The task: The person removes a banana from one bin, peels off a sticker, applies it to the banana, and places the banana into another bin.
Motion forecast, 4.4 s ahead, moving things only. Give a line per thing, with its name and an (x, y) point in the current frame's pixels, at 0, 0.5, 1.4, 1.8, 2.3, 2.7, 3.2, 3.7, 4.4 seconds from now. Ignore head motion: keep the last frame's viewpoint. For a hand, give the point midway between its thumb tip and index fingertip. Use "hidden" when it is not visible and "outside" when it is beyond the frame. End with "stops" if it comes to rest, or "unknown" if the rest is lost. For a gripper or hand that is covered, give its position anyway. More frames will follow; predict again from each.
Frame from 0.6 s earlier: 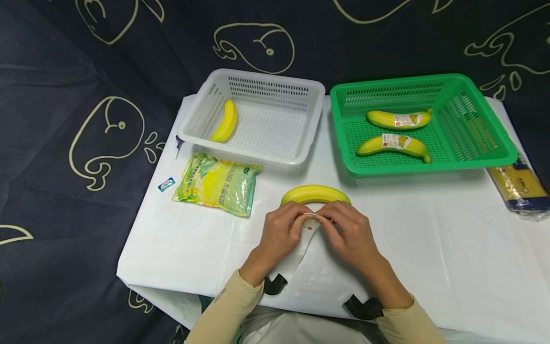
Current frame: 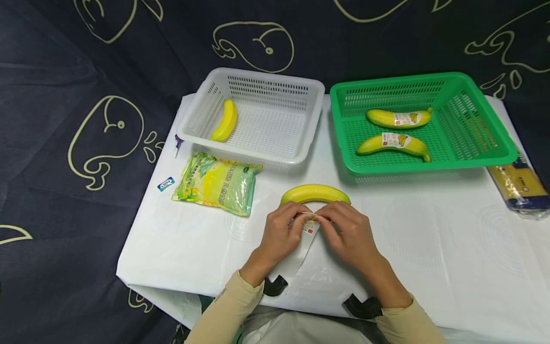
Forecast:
white sticker backing strip: (298, 248) (305, 249) (324, 251) (322, 252) (325, 252) (325, 247) (322, 233) (321, 225) (323, 210)
banana label sticker: (309, 225) (314, 222) (317, 224) (314, 225) (316, 229) (314, 217) (314, 214) (316, 207) (320, 207)

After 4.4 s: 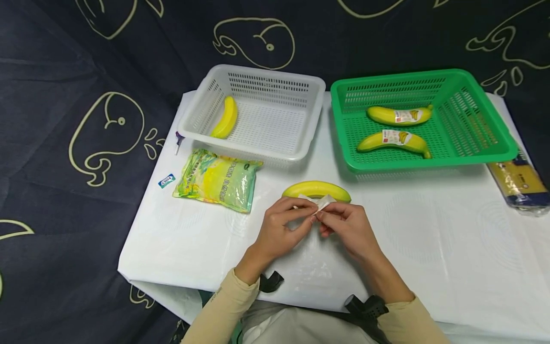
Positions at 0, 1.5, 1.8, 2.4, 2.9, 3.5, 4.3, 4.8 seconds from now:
white sticker backing strip: (323, 206) (324, 203) (323, 206) (323, 205) (323, 204) (327, 205) (318, 219) (321, 213)

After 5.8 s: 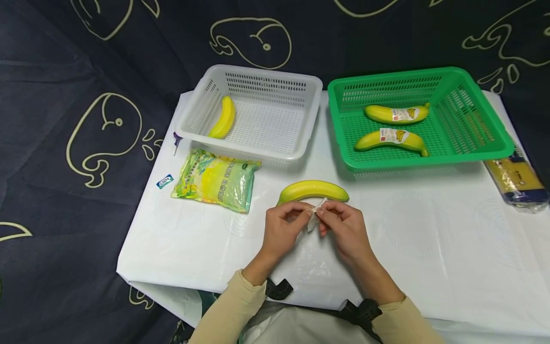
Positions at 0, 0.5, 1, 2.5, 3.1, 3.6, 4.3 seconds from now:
white sticker backing strip: (317, 212) (318, 212) (319, 212) (329, 207) (326, 213) (353, 212) (315, 237)
banana label sticker: (318, 207) (318, 209) (318, 209) (319, 211) (321, 215) (320, 223) (317, 234)
left hand: (313, 212) (312, 210) (313, 210) (314, 211) (321, 218) (324, 221) (323, 227)
right hand: (319, 213) (319, 212) (320, 213) (321, 216) (323, 232) (320, 234) (322, 240)

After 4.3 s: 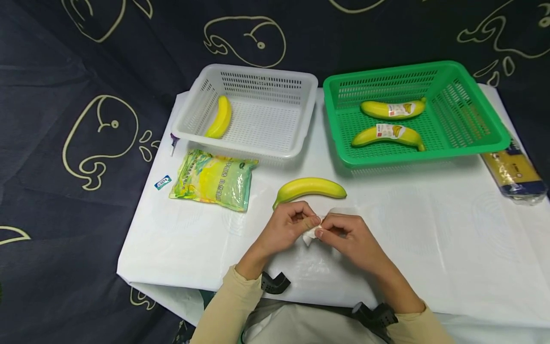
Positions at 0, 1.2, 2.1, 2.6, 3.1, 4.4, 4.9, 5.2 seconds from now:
white sticker backing strip: (312, 234) (311, 234) (322, 233) (328, 235) (334, 227) (315, 232) (313, 236) (313, 238)
left hand: (319, 224) (317, 223) (298, 212) (302, 216) (308, 226) (311, 230) (307, 234) (307, 236)
right hand: (318, 237) (321, 238) (327, 224) (336, 229) (343, 217) (322, 242) stops

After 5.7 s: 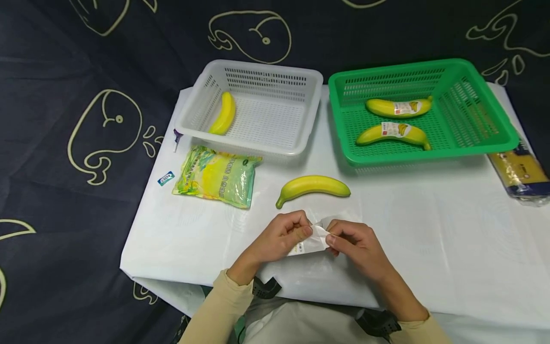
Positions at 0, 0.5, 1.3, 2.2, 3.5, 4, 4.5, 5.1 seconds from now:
white sticker backing strip: (312, 242) (311, 244) (309, 244) (309, 244) (313, 239) (314, 240) (294, 220) (315, 228)
banana label sticker: (320, 234) (322, 236) (327, 236) (335, 237) (347, 230) (352, 230) (364, 219) (378, 206)
left hand: (310, 236) (309, 237) (307, 239) (304, 241) (301, 239) (300, 238) (270, 229) (312, 221)
right hand: (330, 243) (333, 244) (338, 244) (348, 244) (365, 234) (371, 232) unknown

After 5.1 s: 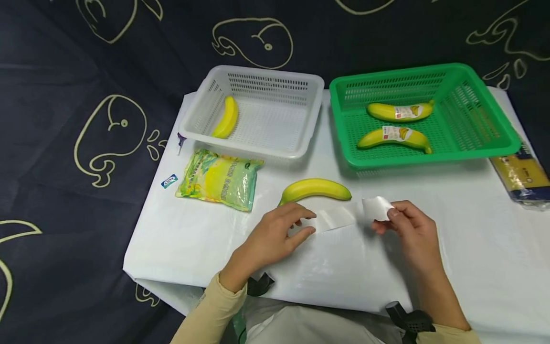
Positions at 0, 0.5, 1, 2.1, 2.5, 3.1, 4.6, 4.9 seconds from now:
banana label sticker: (378, 208) (331, 205) (323, 207) (321, 218) (317, 219) (314, 224) (312, 221) (314, 203)
left hand: (312, 224) (331, 207) (321, 208) (317, 216) (319, 218) (314, 223) (311, 216) (311, 202)
right hand: (387, 213) (337, 220) (329, 220) (323, 228) (323, 220) (323, 223) (324, 228) (325, 205)

